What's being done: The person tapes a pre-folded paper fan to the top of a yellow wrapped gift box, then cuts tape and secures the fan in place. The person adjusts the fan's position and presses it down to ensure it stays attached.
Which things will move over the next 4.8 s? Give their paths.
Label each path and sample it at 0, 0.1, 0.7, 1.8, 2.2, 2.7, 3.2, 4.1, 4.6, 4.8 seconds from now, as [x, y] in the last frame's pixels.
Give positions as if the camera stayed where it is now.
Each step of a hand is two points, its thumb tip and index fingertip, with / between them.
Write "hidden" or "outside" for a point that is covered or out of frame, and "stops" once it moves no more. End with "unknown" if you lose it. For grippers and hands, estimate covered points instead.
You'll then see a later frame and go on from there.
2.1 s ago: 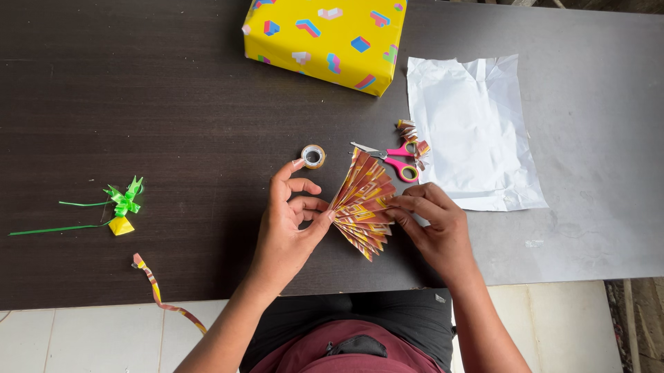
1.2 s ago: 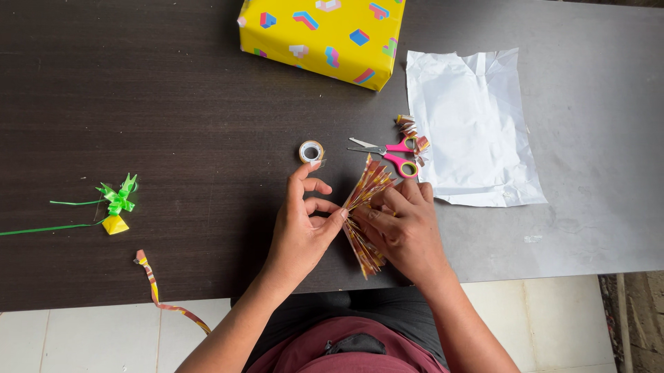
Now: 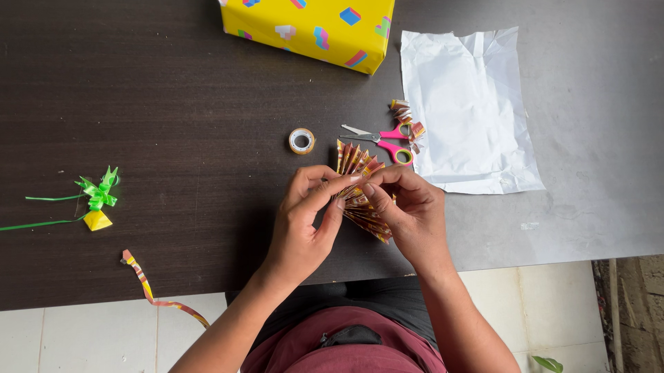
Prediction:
pleated brown and yellow paper fan: [361, 197] [359, 195] [359, 192] [350, 185] [349, 180] stops
left hand: [345, 199]/[358, 174] [335, 198]/[356, 174] [334, 208]/[335, 193] [338, 214]/[335, 193] [339, 215]/[336, 193] [338, 212]/[336, 193] [339, 212]/[334, 190] [339, 211]/[333, 190] [340, 212]/[333, 189] [340, 216]/[336, 193]
right hand: [367, 190]/[367, 185] [367, 194]/[371, 187] [379, 210]/[379, 197] [364, 221]/[347, 202] [351, 215]/[348, 200] [346, 208]/[349, 196] [347, 209]/[353, 201] [349, 211]/[346, 199] stops

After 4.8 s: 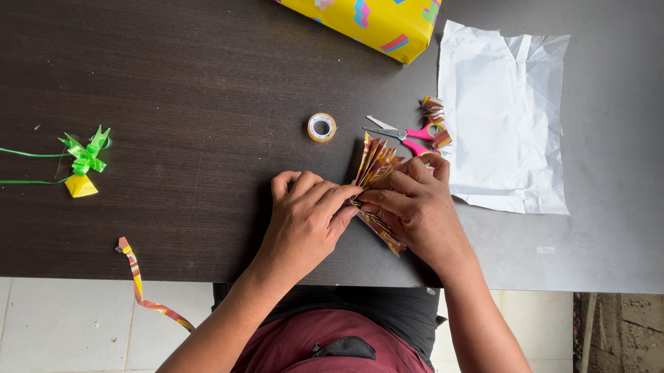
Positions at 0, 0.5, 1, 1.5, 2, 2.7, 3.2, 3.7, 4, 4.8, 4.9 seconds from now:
pleated brown and yellow paper fan: [376, 176] [392, 169] [396, 163] [378, 155] [368, 162] [385, 133] outside outside outside outside outside
yellow wrapped gift box: [371, 22] [371, 22] [371, 22] [371, 22] [371, 22] [371, 22] [371, 22] outside outside outside outside
left hand: [359, 214]/[358, 188] [361, 210]/[348, 169] [362, 204]/[347, 161] [347, 198]/[358, 171] [363, 206]/[361, 174] [385, 185]/[381, 155] [375, 26]/[363, 24] [369, 24]/outside [357, 32]/[349, 13] [229, 25]/outside [177, 48]/[176, 18]
right hand: [368, 214]/[363, 197] [376, 214]/[376, 200] [381, 221]/[376, 199] [419, 220]/[457, 189] [426, 193]/[453, 171] [418, 166]/[420, 141] [436, 57]/[450, 13] [395, 85]/[400, 42] [443, 39]/[458, 11] [415, 54]/[437, 2] [392, 79]/[412, 22]

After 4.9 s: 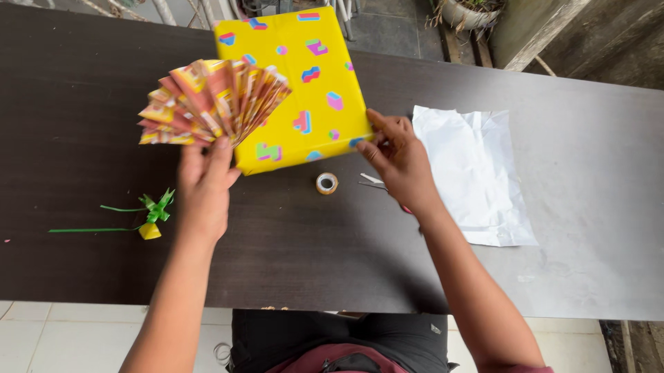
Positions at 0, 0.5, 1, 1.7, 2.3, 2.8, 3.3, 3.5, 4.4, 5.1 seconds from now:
pleated brown and yellow paper fan: [215, 103] [136, 189] [154, 200] [234, 198] [286, 174] [329, 150] [332, 125] [331, 123] [330, 113] [329, 103]
yellow wrapped gift box: [295, 90] [235, 168] [246, 184] [311, 182] [320, 190] stops
left hand: [221, 141]/[220, 125] [143, 226]/[147, 204] [156, 239]/[166, 218] [232, 235]/[238, 211] [280, 215]/[280, 210] [325, 186]/[309, 178] [315, 160]/[317, 148] [319, 151]/[315, 146] [317, 145]/[319, 135] [326, 162]/[322, 137]
right hand: [359, 147]/[367, 113] [310, 241]/[315, 205] [326, 262]/[330, 231] [376, 264]/[385, 234] [371, 250]/[373, 224] [347, 192]/[341, 178] [347, 161]/[341, 145] [344, 155]/[346, 139] [349, 156]/[342, 137] [337, 158]/[336, 138]

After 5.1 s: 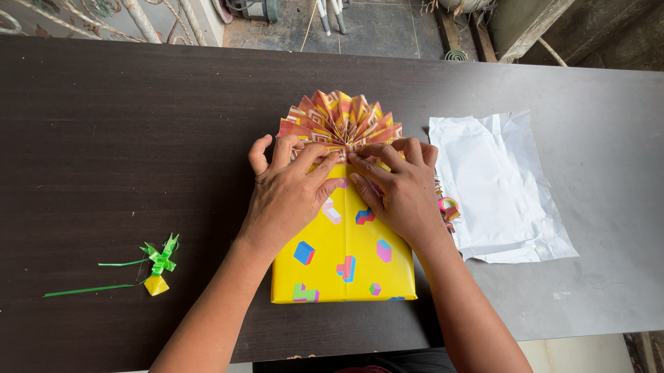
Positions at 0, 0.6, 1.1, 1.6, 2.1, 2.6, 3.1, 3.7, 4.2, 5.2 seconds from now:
pleated brown and yellow paper fan: [340, 122] [342, 125] [340, 115] [341, 121] [339, 127] [337, 128] [337, 125] [351, 115] [335, 109] [345, 112]
left hand: [342, 184]/[335, 157] [337, 180]/[336, 152] [333, 176]/[336, 150] [331, 175]/[331, 151] [332, 175]/[327, 147] [331, 170]/[327, 135] [329, 170]/[330, 156] [321, 169]/[338, 143] [327, 172]/[334, 150] [326, 172]/[336, 158]
right hand: [353, 178]/[350, 158] [359, 177]/[357, 158] [359, 175]/[358, 156] [363, 178]/[357, 155] [359, 170]/[358, 144] [363, 170]/[362, 140] [364, 173]/[365, 152] [364, 172]/[362, 164] [363, 167]/[368, 147] [363, 159]/[371, 132]

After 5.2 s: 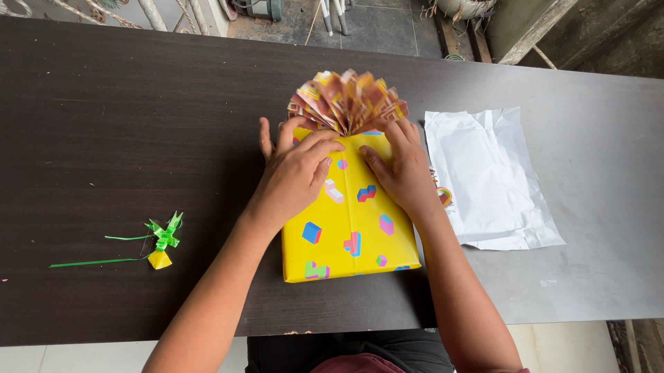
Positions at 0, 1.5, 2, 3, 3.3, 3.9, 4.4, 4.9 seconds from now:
pleated brown and yellow paper fan: [348, 104] [424, 206] [425, 169] [423, 165] [418, 170] [414, 169] [405, 159] [403, 146]
yellow wrapped gift box: [349, 202] [385, 237] [395, 243] [394, 244] [393, 244] [392, 238] [388, 238] [388, 232]
left hand: [327, 162]/[337, 149] [346, 225]/[364, 219] [361, 218]/[361, 182] [358, 204]/[372, 173] [364, 202]/[377, 180] [355, 201]/[371, 186] [355, 204]/[365, 181] [362, 202]/[366, 171]
right hand: [364, 150]/[372, 124] [440, 203]/[448, 195] [420, 199]/[435, 175] [398, 202]/[409, 181] [398, 202]/[412, 180] [408, 194]/[412, 174] [401, 191]/[404, 170] [397, 189]/[403, 167]

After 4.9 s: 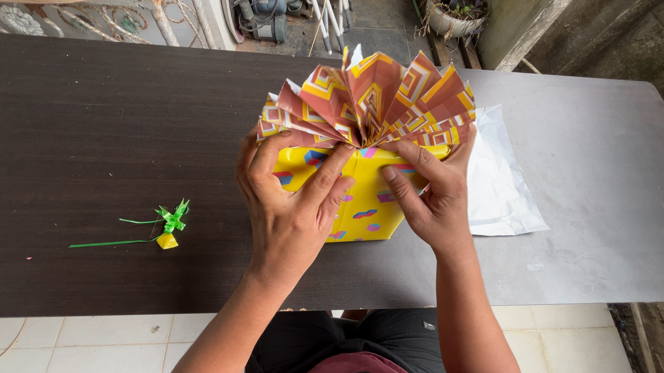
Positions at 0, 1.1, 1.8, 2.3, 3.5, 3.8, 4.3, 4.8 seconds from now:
pleated brown and yellow paper fan: [366, 104] [334, 120] [330, 169] [319, 179] stops
yellow wrapped gift box: [362, 186] [336, 230] [319, 227] stops
small roll of tape: hidden hidden hidden [399, 187] [386, 238] [354, 270] [353, 275] [347, 263]
left hand: [351, 180]/[350, 147] [321, 161]/[321, 152] [302, 200]/[305, 194] [300, 218]/[304, 196] [364, 267]/[347, 226] [351, 276]/[352, 256] [340, 274]/[328, 247] [345, 276]/[336, 258]
right hand: [383, 170]/[388, 149] [350, 159]/[344, 149] [356, 215]/[351, 200] [382, 221]/[381, 203] [394, 249]/[393, 245] [367, 285]/[377, 277] [349, 297]/[364, 276] [342, 281]/[354, 268]

